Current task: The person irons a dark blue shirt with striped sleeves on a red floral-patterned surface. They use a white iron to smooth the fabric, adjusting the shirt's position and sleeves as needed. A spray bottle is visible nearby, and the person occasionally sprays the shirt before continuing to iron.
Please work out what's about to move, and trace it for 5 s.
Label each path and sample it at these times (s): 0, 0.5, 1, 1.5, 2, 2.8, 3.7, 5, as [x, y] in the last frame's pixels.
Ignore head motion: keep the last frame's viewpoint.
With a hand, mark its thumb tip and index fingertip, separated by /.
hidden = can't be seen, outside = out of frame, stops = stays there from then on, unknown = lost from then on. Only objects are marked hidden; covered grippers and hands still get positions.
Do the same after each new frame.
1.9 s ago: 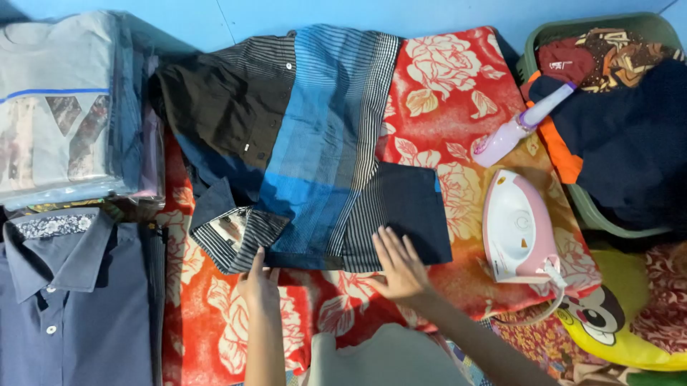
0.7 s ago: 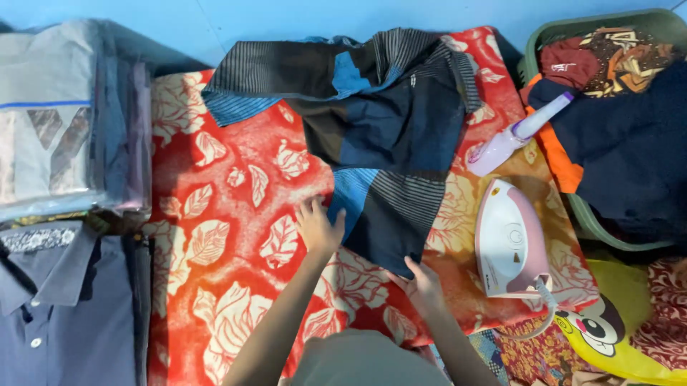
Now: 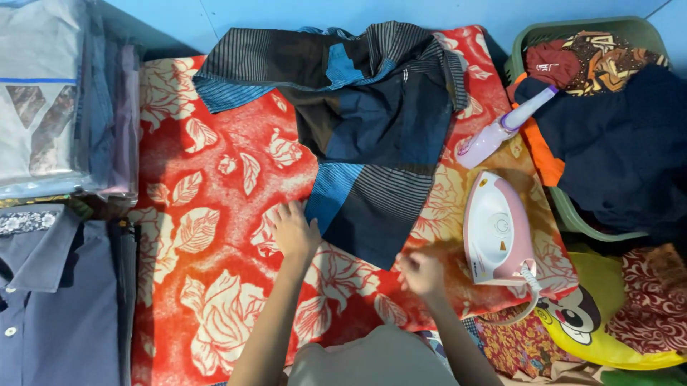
lilac spray bottle: [500, 130] [500, 130] [500, 130] [507, 153] [428, 298] [508, 273] [520, 137] [520, 137]
white and pink iron: [498, 231] [498, 231] [498, 231] [498, 231] [498, 231] [498, 231] [498, 236] [394, 198]
left hand: [316, 222]/[297, 207] [338, 202]/[321, 178] [362, 214]/[335, 182] [333, 250]/[304, 222] [327, 250]/[300, 225] [324, 249]/[296, 225] [335, 247]/[299, 222] [357, 265]/[340, 225]
right hand: [397, 256]/[400, 271] [392, 207]/[405, 182] [416, 201]/[445, 180] [503, 140]/[532, 119] [406, 275]/[408, 260] [510, 259]/[511, 244] [504, 223]/[518, 207] [370, 186]/[380, 179]

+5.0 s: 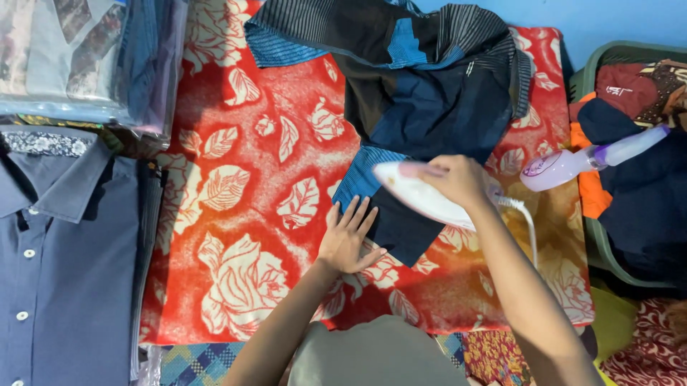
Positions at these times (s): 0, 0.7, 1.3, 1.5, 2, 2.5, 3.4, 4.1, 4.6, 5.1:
white and pink iron: [435, 193] [415, 186] [419, 184] [415, 188] [413, 193] [407, 194] [399, 198] [398, 203] [398, 203] [400, 197]
left hand: [385, 251]/[376, 208] [380, 241]/[354, 199] unknown
right hand: [419, 176]/[429, 171] [392, 165]/[404, 164] [395, 158]/[410, 162] [396, 169]/[407, 167] [393, 178]/[399, 168] [386, 172]/[390, 162] [377, 182]/[379, 172] [378, 183]/[384, 173] stops

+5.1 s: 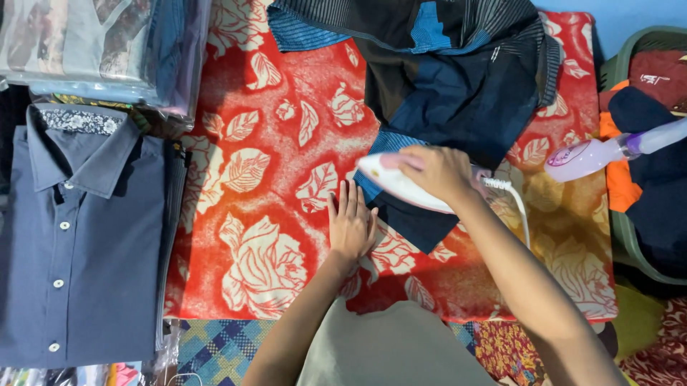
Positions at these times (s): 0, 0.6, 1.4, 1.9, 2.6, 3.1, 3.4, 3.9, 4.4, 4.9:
white and pink iron: [421, 181] [422, 182] [428, 177] [473, 212] [469, 230] [419, 218] [412, 213] [401, 188] [449, 236] [396, 182]
left hand: [378, 208]/[361, 187] [377, 210]/[361, 188] [376, 210]/[360, 187] [373, 210]/[361, 185] [367, 188]/[359, 183] [356, 188]/[352, 182] stops
right hand: [403, 166]/[405, 155] [407, 168]/[410, 156] [411, 154]/[415, 147] [463, 192]/[469, 180] [462, 203]/[468, 195] [404, 199]/[413, 188] [398, 194]/[407, 183] [380, 163]/[395, 154] [440, 221]/[448, 207] [376, 161]/[384, 150]

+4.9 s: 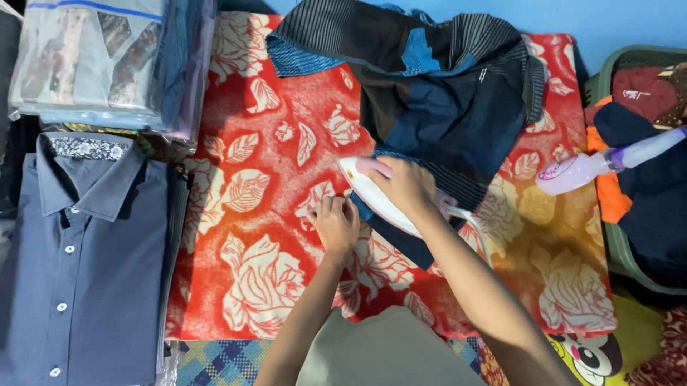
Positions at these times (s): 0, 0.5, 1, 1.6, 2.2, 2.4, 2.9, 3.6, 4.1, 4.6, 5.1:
white and pink iron: [392, 195] [424, 232] [413, 196] [457, 206] [396, 178] [436, 189] [480, 220] [475, 211] stops
left hand: [349, 200]/[346, 205] [349, 201]/[346, 204] [349, 201]/[346, 205] [351, 200]/[347, 202] [349, 201]/[347, 205] [359, 201]/[350, 198] [422, 228]/[413, 190] [422, 230]/[411, 195] stops
right hand: [371, 175]/[379, 164] [412, 219]/[421, 204] [394, 181]/[411, 178] [444, 188]/[473, 192] [369, 157]/[395, 160] [412, 165]/[442, 172] [468, 189]/[491, 201] [465, 185]/[486, 193] [464, 176]/[487, 189] [458, 176]/[481, 187] [459, 189]/[481, 197]

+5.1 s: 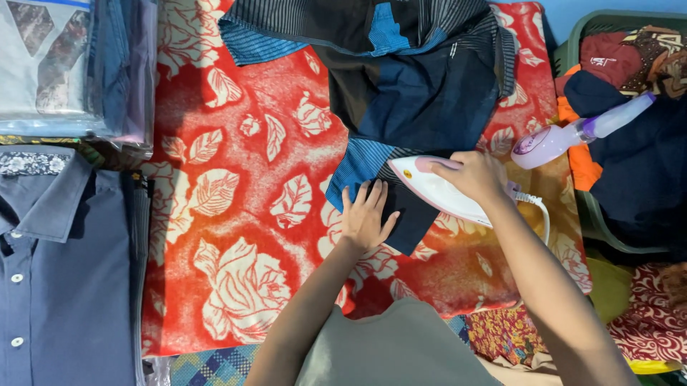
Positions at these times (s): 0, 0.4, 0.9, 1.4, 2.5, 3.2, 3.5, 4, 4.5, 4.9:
white and pink iron: [447, 189] [441, 186] [426, 182] [480, 231] [449, 206] [447, 202] [444, 198] [434, 183] [429, 188] [434, 198]
left hand: [397, 212]/[386, 183] [399, 214]/[386, 187] [398, 210]/[379, 176] [380, 154]/[381, 137] [402, 127]/[397, 126] stops
right hand: [429, 169]/[452, 175] [425, 166]/[447, 172] [407, 165]/[429, 167] [467, 210]/[486, 218] [424, 198]/[455, 205] [427, 186]/[454, 200] [421, 181]/[446, 195] [413, 168]/[435, 181] [404, 184]/[427, 191] [413, 202]/[439, 209]

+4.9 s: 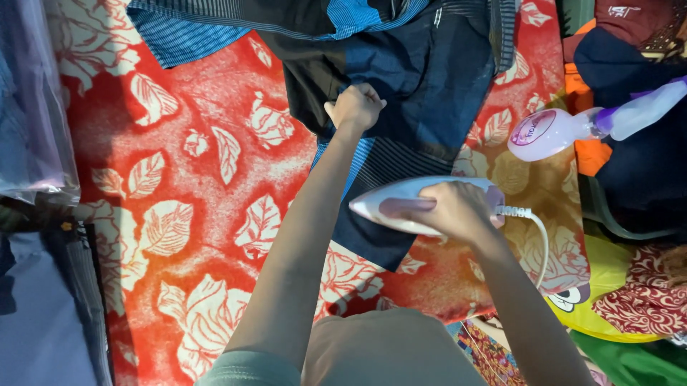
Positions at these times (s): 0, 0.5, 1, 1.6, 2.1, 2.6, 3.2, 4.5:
white and pink iron: [425, 206] [417, 185] [411, 184] [422, 194] [413, 178] [408, 182] [419, 183] [367, 231]
left hand: [379, 103]/[379, 106] [378, 100]/[377, 104] [379, 100]/[378, 102] [378, 100]/[377, 101] [353, 88]/[354, 89] [355, 238]/[312, 201] [334, 229]/[309, 198] [289, 216]/[285, 210]
right hand: [400, 214]/[430, 217] [384, 171]/[415, 181] [378, 185]/[405, 185] [400, 194]/[427, 199] [379, 157]/[413, 160] [388, 166]/[406, 152] [396, 151]/[416, 143] [335, 212]/[339, 187]

